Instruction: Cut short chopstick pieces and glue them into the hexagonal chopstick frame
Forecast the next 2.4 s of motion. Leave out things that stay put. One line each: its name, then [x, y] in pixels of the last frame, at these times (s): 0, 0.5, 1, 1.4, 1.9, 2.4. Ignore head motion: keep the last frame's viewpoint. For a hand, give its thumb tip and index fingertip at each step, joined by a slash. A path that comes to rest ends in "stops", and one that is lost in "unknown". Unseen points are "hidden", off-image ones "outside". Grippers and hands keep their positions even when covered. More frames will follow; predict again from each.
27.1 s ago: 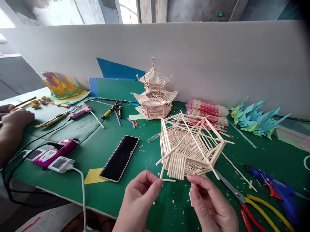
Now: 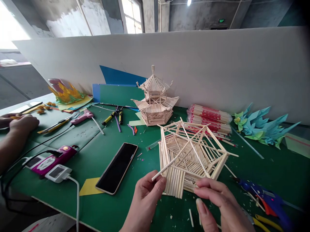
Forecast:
short chopstick piece: [191, 218] [191, 218] [191, 218] [191, 218] [194, 211] [193, 211]
left hand: [169, 174]/[167, 190] [146, 191]/[144, 208] [124, 203]/[122, 222] [168, 216]/[173, 215] [194, 218]/[192, 225] [189, 211]/[188, 221]

